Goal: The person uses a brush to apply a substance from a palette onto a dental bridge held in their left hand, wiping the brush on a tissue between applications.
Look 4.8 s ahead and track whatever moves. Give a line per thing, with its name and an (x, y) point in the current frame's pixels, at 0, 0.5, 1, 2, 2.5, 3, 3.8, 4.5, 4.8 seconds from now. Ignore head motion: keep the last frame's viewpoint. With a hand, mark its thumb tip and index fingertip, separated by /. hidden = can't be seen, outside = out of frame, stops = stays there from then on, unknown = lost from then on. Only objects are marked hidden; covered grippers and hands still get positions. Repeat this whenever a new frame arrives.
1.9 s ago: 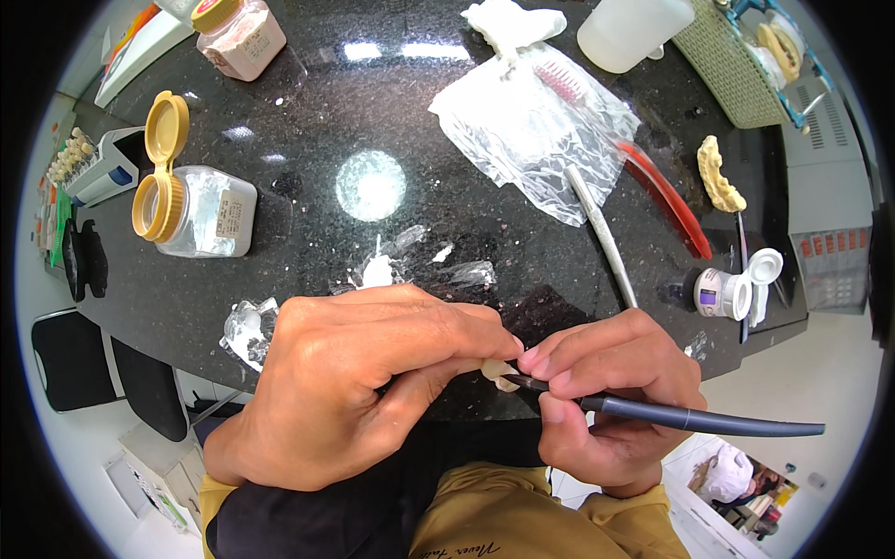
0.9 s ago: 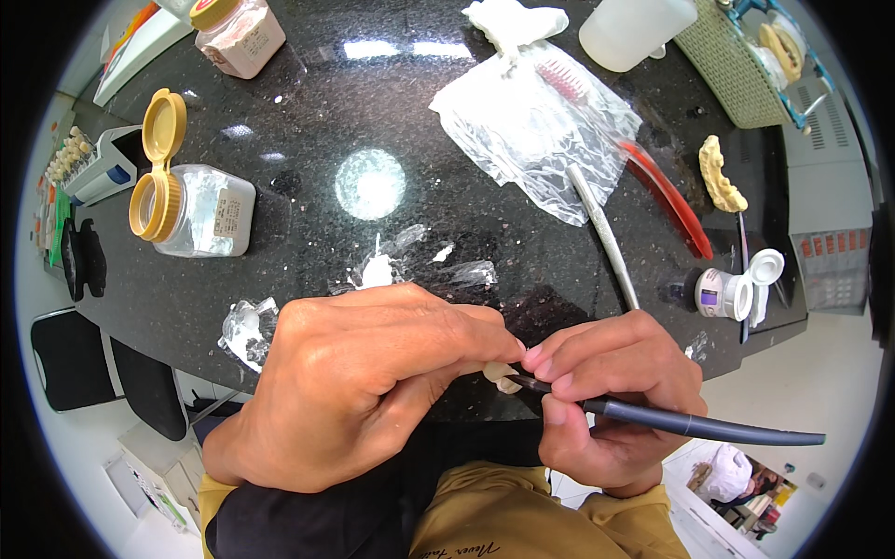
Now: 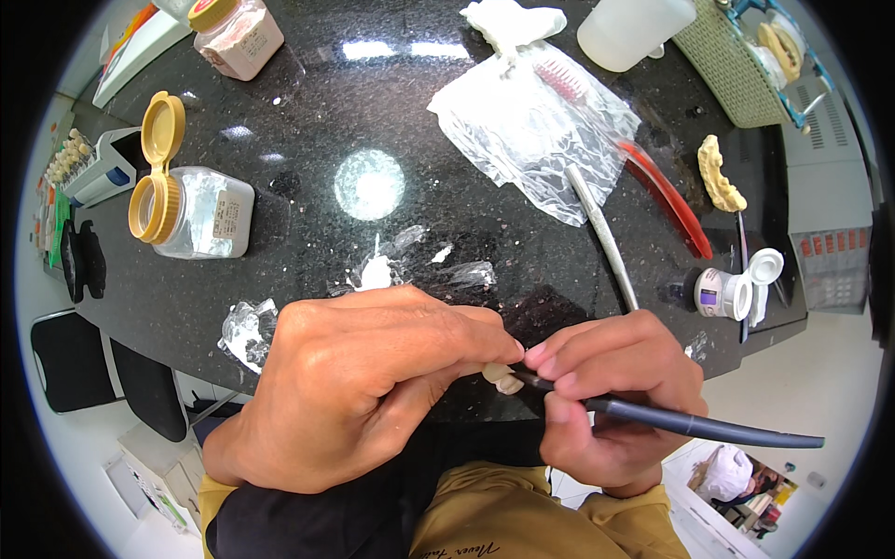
ivory dental bridge: (502, 377) (501, 361) (502, 356) stops
dark-handled fine brush: (663, 418) (668, 428) (608, 453) (588, 457) stops
left hand: (448, 363)/(498, 347) (448, 357)/(468, 356) (456, 370)/(450, 363) unknown
right hand: (533, 391)/(562, 382) (585, 399)/(626, 376) (537, 419)/(573, 410) (529, 420)/(553, 410) stops

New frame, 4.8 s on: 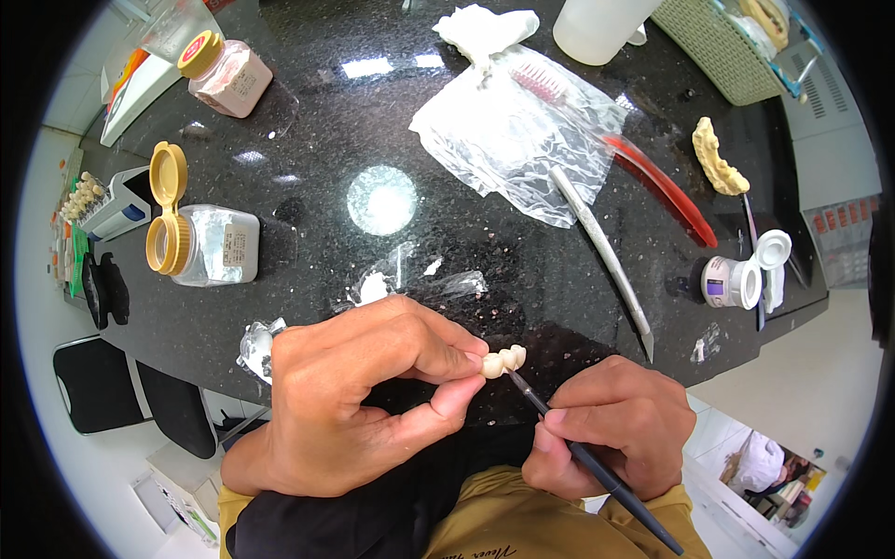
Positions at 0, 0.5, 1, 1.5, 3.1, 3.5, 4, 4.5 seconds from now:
dark-handled fine brush: (587, 460) (665, 406) (683, 391) (607, 473) (610, 460) stops
right hand: (527, 424)/(551, 417) (593, 372)/(629, 342) (599, 321)/(613, 299) (526, 427)/(555, 420) (528, 413)/(551, 401) (528, 409)/(548, 400) (523, 413)/(563, 400) (517, 410)/(559, 402)

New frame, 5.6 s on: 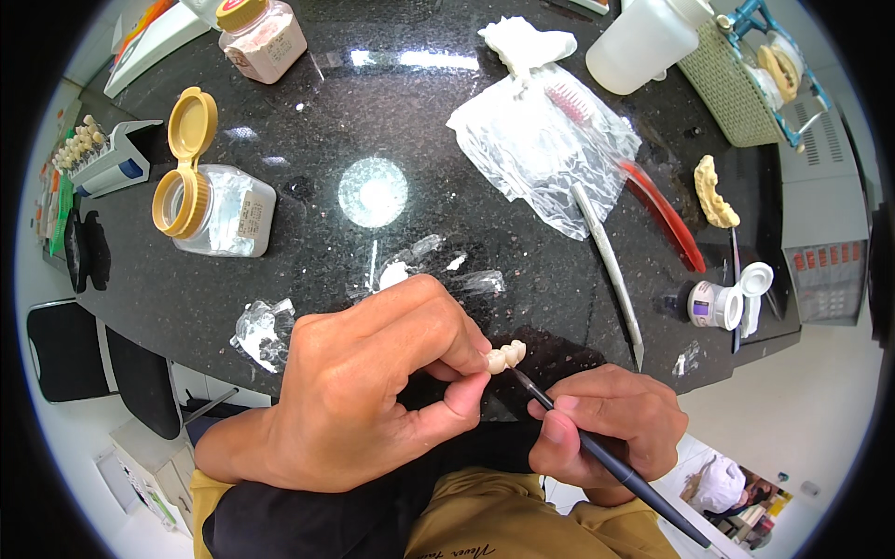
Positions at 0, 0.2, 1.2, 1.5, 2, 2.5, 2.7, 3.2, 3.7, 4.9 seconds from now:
ivory dental bridge: hidden hidden (498, 352) (499, 354) (501, 354) (501, 354) (501, 354) (500, 355) (498, 318) (475, 311)
dark-handled fine brush: (606, 457) (607, 456) (620, 456) (610, 459) (606, 460) (606, 460) (609, 461) (622, 452) (611, 466) (576, 463)
right hand: (522, 407)/(562, 403) (524, 407)/(564, 403) (538, 406)/(571, 401) (530, 404)/(556, 399) (527, 403)/(554, 400) (528, 404)/(555, 401) (530, 405)/(557, 401) (539, 403)/(572, 396) (534, 451)/(577, 429) (496, 440)/(535, 422)

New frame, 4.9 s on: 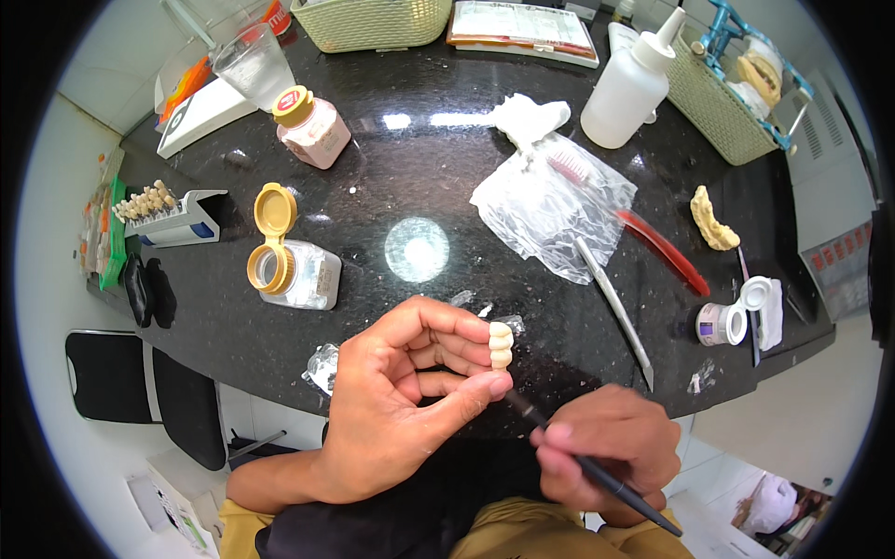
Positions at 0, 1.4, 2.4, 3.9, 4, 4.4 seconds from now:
ivory dental bridge: (501, 347) (513, 363) (512, 364) (515, 365) stops
dark-handled fine brush: (585, 465) (592, 452) (588, 452) (591, 452) (595, 453) (611, 456)
left hand: (502, 378)/(474, 327) (512, 399)/(501, 341) (510, 400)/(497, 341) (510, 399)/(506, 342) stops
right hand: (519, 450)/(546, 428) (533, 414)/(558, 403) stops

